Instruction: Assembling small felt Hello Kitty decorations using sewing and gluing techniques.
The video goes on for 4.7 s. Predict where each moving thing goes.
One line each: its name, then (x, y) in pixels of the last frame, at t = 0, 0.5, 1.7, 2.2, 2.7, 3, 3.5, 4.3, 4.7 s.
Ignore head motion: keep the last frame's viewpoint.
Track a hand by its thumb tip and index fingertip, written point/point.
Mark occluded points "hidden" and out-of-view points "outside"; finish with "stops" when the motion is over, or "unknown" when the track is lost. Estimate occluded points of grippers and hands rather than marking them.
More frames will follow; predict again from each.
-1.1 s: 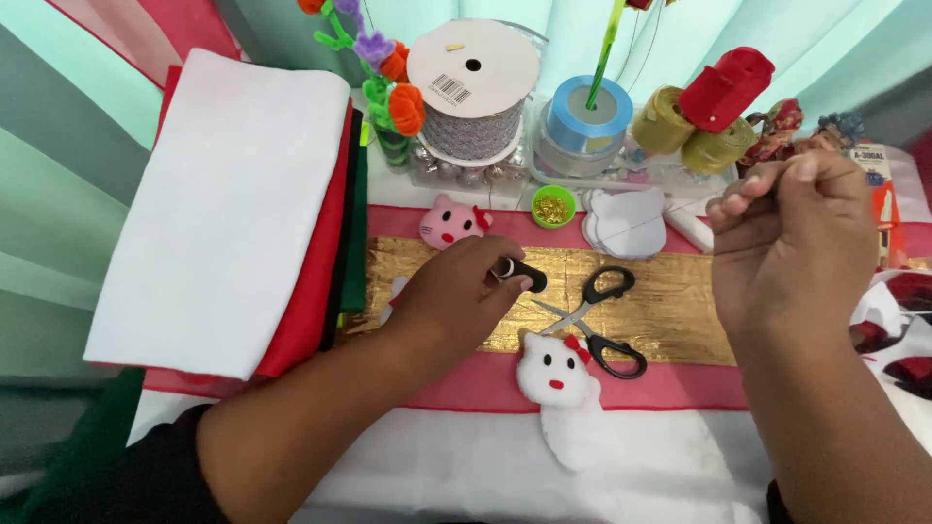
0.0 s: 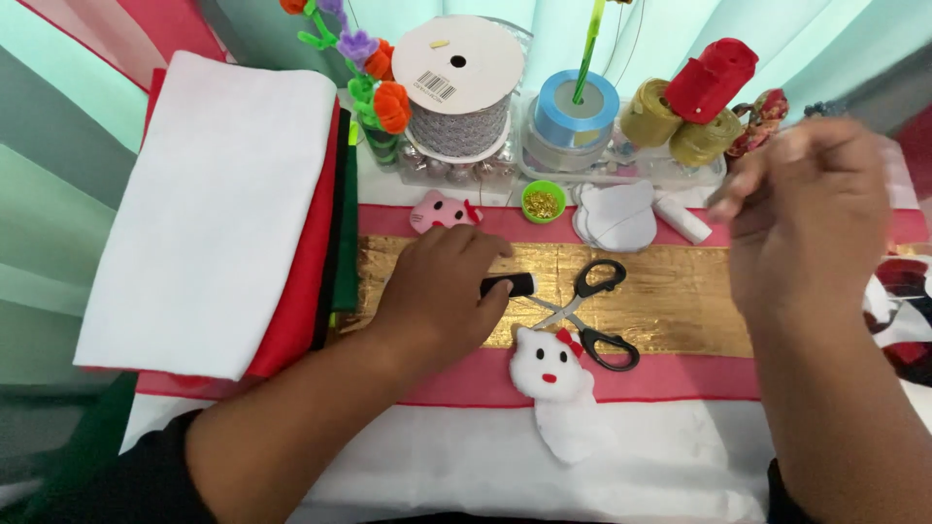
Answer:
black thread spool: (507, 285) hidden (492, 274) stops
black-handled scissors: (580, 313) (580, 313) (591, 309) (613, 274) (573, 291) (574, 285) (569, 282) (594, 287) (588, 291)
left hand: (504, 288)/(508, 256) (548, 299)/(569, 255) (468, 222)/(483, 235) (481, 227)/(487, 255) (492, 225)/(513, 247) (488, 221)/(506, 249) (489, 228)/(507, 254) (496, 238)/(516, 251) (517, 272)/(513, 295)
right hand: (772, 139)/(790, 148) (563, 287)/(556, 289) (610, 331)/(597, 298) (645, 293)/(602, 246) (567, 320)/(557, 267) (571, 318)/(562, 265) (570, 311)/(556, 260) (621, 304)/(598, 269) (618, 310)/(595, 278)

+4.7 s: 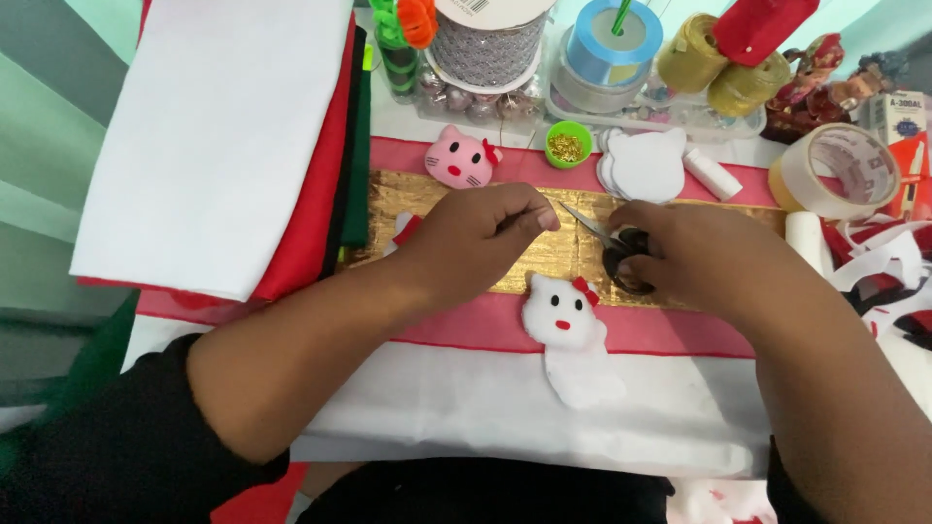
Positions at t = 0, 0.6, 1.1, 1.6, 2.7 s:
black-handled scissors: (612, 245) (576, 214) stops
strand of black thread: hidden (568, 251) (576, 240) (578, 257) (531, 185)
left hand: (545, 214)/(538, 240) (569, 255)/(560, 281) (565, 235)/(557, 252) (573, 264)/(567, 281) (478, 134)/(486, 150)
right hand: (641, 264)/(618, 232) (586, 257)/(565, 245) (605, 236)/(594, 241) (599, 245)/(591, 246) (592, 234)/(580, 221)

